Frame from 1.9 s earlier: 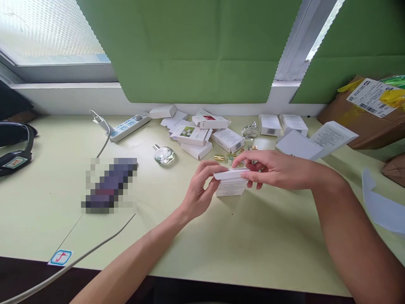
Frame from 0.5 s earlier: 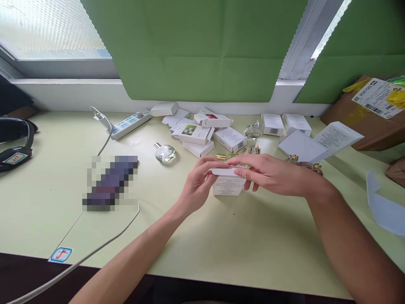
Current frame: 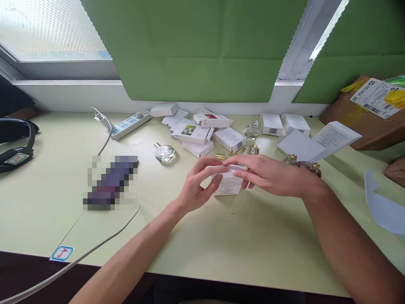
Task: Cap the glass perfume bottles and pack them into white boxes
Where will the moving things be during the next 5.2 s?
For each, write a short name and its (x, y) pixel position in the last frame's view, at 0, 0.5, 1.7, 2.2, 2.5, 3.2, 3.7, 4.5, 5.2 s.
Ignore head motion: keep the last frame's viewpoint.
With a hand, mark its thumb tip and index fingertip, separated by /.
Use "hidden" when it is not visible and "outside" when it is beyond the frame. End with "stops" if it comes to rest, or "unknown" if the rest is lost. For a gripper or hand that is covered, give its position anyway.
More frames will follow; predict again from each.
white perfume box with printed text: (228, 182) (228, 182) (230, 182) (230, 182) (230, 182) (228, 181) (227, 180) (227, 181) (211, 155)
left hand: (220, 178)/(231, 172) (219, 178)/(231, 172) (224, 187)/(232, 180) (224, 189)/(232, 183) (228, 190)/(233, 184) (224, 188)/(229, 183) (223, 186)/(229, 180) (230, 190)/(237, 181) (218, 165)/(204, 135)
right hand: (234, 173)/(221, 167) (234, 173)/(224, 171) (232, 174)/(221, 169) (233, 177)/(219, 167) (231, 180)/(218, 171) (230, 178)/(218, 170) (231, 184)/(221, 165) (233, 190)/(222, 184) (226, 169)/(228, 134)

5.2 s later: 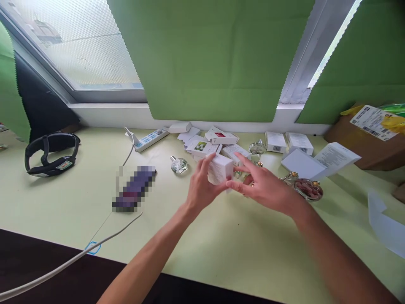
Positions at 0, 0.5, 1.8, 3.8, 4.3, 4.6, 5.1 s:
white perfume box with printed text: (221, 169) (230, 105) (244, 132) stops
plain white cardboard insert: (303, 164) (303, 164) (299, 157) (299, 143) (290, 153) stops
left hand: (227, 178)/(216, 152) (234, 113)/(226, 93) (241, 155)/(245, 149) (235, 163)/(245, 155) (233, 158)/(239, 153) (243, 169)/(248, 165) (238, 175)/(243, 172)
right hand: (233, 182)/(235, 153) (343, 130)/(340, 123) (304, 155)/(308, 142) (298, 148)/(313, 130) (291, 147)/(287, 150) (268, 160)/(265, 149) (257, 174)/(253, 152)

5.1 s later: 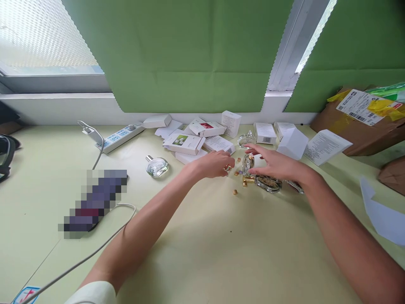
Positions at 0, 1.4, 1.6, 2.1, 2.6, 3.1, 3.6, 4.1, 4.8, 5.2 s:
oval glass perfume bottle: (248, 165) (245, 159) (243, 159) (225, 181) (222, 181) (215, 181) (215, 181) (222, 178) stops
small gold cap: (228, 168) (230, 143) (234, 142) (224, 166) (220, 169) (214, 171) hidden hidden (226, 172) (226, 171)
left hand: (227, 174)/(232, 170) (230, 148)/(228, 147) (234, 144)/(233, 145) (223, 165)/(224, 164) (217, 170)/(219, 170) (212, 175)/(213, 174) (219, 173)/(218, 174) (227, 170)/(227, 172) (232, 168)/(239, 162) (230, 167)/(238, 158)
right hand: (249, 171)/(243, 146) (248, 159)/(250, 139) (248, 158)/(252, 133) (230, 182)/(228, 149) (226, 184)/(222, 152) (220, 185)/(216, 158) (220, 185)/(216, 158) (227, 182)/(222, 155) (230, 182)/(225, 154) (229, 181)/(228, 151)

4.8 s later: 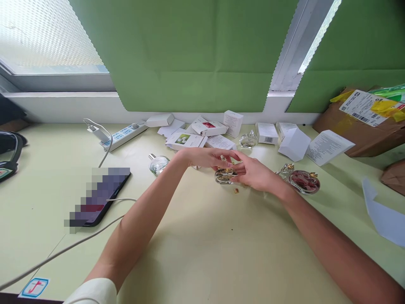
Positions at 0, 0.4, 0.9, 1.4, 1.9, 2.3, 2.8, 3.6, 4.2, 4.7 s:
oval glass perfume bottle: (226, 176) (226, 176) (226, 175) (221, 179) (215, 187) stops
small gold cap: (228, 170) (228, 170) (229, 169) (222, 170) (216, 180) stops
white box with orange flower picture: (221, 143) (221, 143) (221, 143) (221, 143) (222, 149) (222, 150) (216, 131) (245, 145) (271, 152) (269, 149)
left hand: (234, 166)/(240, 161) (232, 165)/(240, 157) (233, 167)/(241, 162) (214, 147)/(223, 138) (219, 158)/(229, 147) (219, 156)/(230, 145) (212, 126)/(218, 123) (230, 137)/(240, 123) (233, 160)/(242, 146) (235, 154)/(247, 138)
right hand: (232, 180)/(227, 153) (231, 180)/(229, 150) (230, 180)/(231, 150) (225, 183)/(224, 152) (221, 192)/(213, 164) (220, 195)/(210, 168) (220, 195)/(210, 171) (258, 152)/(249, 142) (273, 137)/(277, 115) (278, 131)/(276, 115)

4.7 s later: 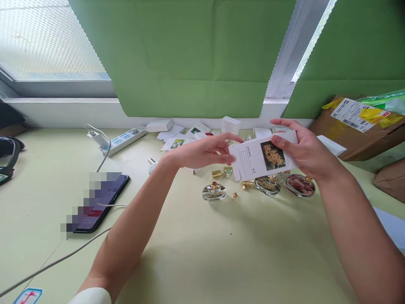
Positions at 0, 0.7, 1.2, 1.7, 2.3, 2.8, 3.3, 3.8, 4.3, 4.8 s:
white box with orange flower picture: (263, 156) (263, 150) (262, 145) (261, 147) (241, 147) (232, 151) (235, 151) (239, 141) (239, 141) (223, 155)
plain white cardboard insert: (195, 168) (195, 168) (195, 168) (195, 168) (195, 168) (195, 168) (195, 168) (195, 168) (194, 163) (181, 118)
left hand: (234, 159)/(245, 144) (240, 149)/(252, 132) (244, 157)/(251, 126) (240, 144)/(243, 116) (232, 144)/(236, 128) (225, 156)/(239, 140) (226, 152)/(228, 146) (201, 163)/(212, 146) (192, 171)/(204, 155) (195, 130)/(184, 98)
right hand: (273, 137)/(272, 122) (272, 130)/(273, 121) (271, 128)/(270, 125) (267, 128)/(276, 117) (250, 156)/(262, 115) (248, 154)/(249, 154) (245, 160)/(242, 158) (257, 144)/(258, 144) (258, 143)/(258, 143) (235, 153)/(230, 152)

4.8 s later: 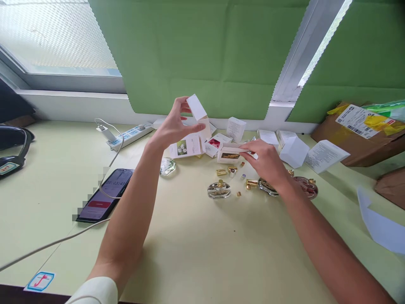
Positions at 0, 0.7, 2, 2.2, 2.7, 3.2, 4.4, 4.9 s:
white box with orange flower picture: (232, 154) (222, 154) (222, 154) (220, 155) (217, 157) hidden (218, 159) (217, 160)
plain white cardboard insert: (198, 116) (221, 118) (233, 134) (243, 130) (248, 134) (240, 126) (230, 136) (223, 142)
left hand: (204, 128)/(195, 98) (214, 138)/(210, 96) (214, 156)/(220, 135) (214, 155)/(222, 145) (209, 157)/(218, 150) unknown
right hand: (241, 153)/(236, 152) (241, 135)/(230, 146) (242, 133)/(244, 130) (250, 128)/(256, 123) (255, 140)/(257, 124) (245, 138)/(252, 115) (229, 145)/(230, 127) (224, 157)/(224, 130)

